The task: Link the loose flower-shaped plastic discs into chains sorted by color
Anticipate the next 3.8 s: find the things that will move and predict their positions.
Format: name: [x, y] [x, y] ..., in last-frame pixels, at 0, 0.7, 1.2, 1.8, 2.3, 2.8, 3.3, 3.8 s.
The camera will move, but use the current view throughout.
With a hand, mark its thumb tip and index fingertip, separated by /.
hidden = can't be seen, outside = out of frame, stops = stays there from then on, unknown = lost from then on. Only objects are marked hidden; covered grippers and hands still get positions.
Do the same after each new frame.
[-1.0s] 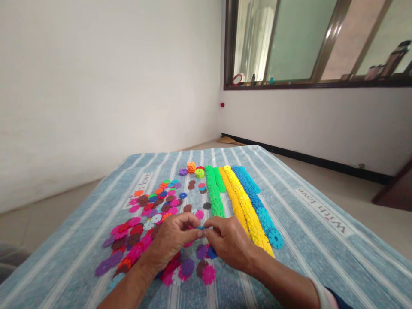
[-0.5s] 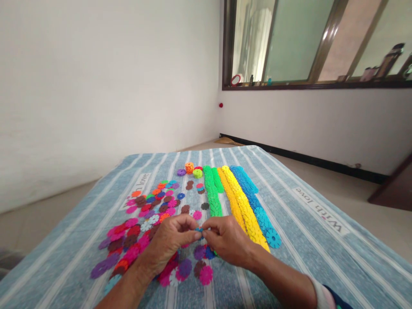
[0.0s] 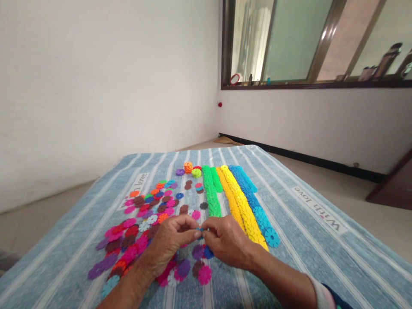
blue flower-shaped plastic disc: [201, 229] [209, 221] [259, 190] [256, 191] [256, 192] [256, 192] hidden hidden
left hand: [202, 234]/[197, 232] [200, 229]/[199, 231] [198, 225]/[196, 231] [199, 226]/[196, 234] [199, 228]/[197, 238] [198, 227]/[195, 235] [175, 221]/[175, 225] [182, 235]/[185, 231]
right hand: [207, 233]/[206, 243] [216, 221]/[215, 228] [259, 189]/[261, 195] [257, 191]/[257, 192] [258, 193]/[259, 194] [258, 194]/[258, 193] [261, 193]/[261, 196] [227, 203]/[226, 208]

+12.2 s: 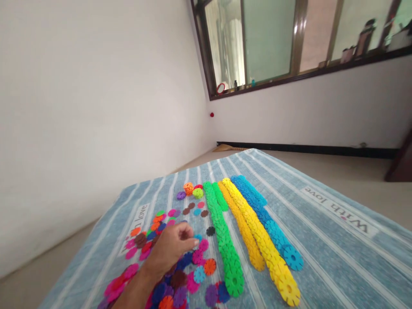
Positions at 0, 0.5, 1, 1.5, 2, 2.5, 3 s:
blue flower-shaped plastic disc: hidden [198, 273] [259, 194] [265, 200] [265, 201] hidden hidden
left hand: [198, 240]/[191, 243] [201, 280]/[186, 285] [199, 267]/[194, 278] [202, 268]/[197, 281] [203, 271]/[199, 285] [205, 276]/[202, 290] [201, 278]/[200, 289]

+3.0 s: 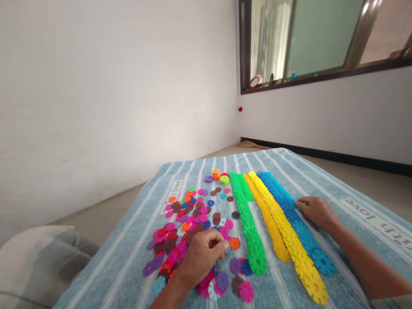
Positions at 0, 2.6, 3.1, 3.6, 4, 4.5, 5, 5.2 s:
blue flower-shaped plastic disc: [223, 196] [223, 196] [222, 202] [222, 208] [236, 231] [297, 197] [297, 204] hidden
left hand: [226, 244]/[224, 253] [210, 216]/[213, 221] [225, 198]/[228, 198] [221, 210]/[223, 203] [235, 234]/[237, 219] [228, 233]/[231, 224] [222, 232]/[225, 225] [204, 226]/[208, 223]

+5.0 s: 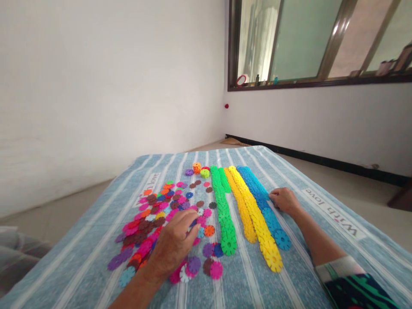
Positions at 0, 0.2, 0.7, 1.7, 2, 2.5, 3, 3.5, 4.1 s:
left hand: [196, 222]/[200, 216] [179, 218]/[184, 215] [151, 233]/[156, 235] [179, 240]/[186, 237] [147, 235]/[153, 234] [171, 228]/[170, 223] [167, 221]/[168, 221] [180, 223]/[186, 219] [186, 229]/[189, 230]
right hand: [271, 195]/[270, 201] [273, 193]/[271, 198] [202, 270]/[210, 285] outside outside outside outside outside outside

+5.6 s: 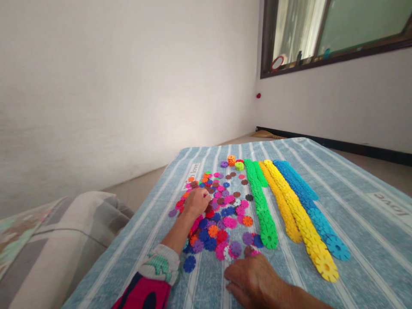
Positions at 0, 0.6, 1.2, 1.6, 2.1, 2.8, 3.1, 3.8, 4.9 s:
blue flower-shaped plastic disc: hidden hidden hidden hidden hidden hidden hidden [232, 213] [244, 227]
left hand: [209, 196]/[209, 202] [211, 193]/[212, 198] [210, 194]/[212, 196] [211, 192]/[212, 193] [212, 192]/[213, 194] [215, 193]/[217, 191] [214, 192]/[214, 192] [233, 215]/[222, 217] [251, 233]/[240, 232]
right hand: [231, 289]/[235, 290] [231, 291]/[235, 291] [230, 291]/[234, 292] [227, 291]/[233, 287] [227, 292]/[233, 286] [226, 290]/[232, 285] [225, 289]/[234, 283] [240, 231]/[239, 212] [242, 238]/[239, 231]

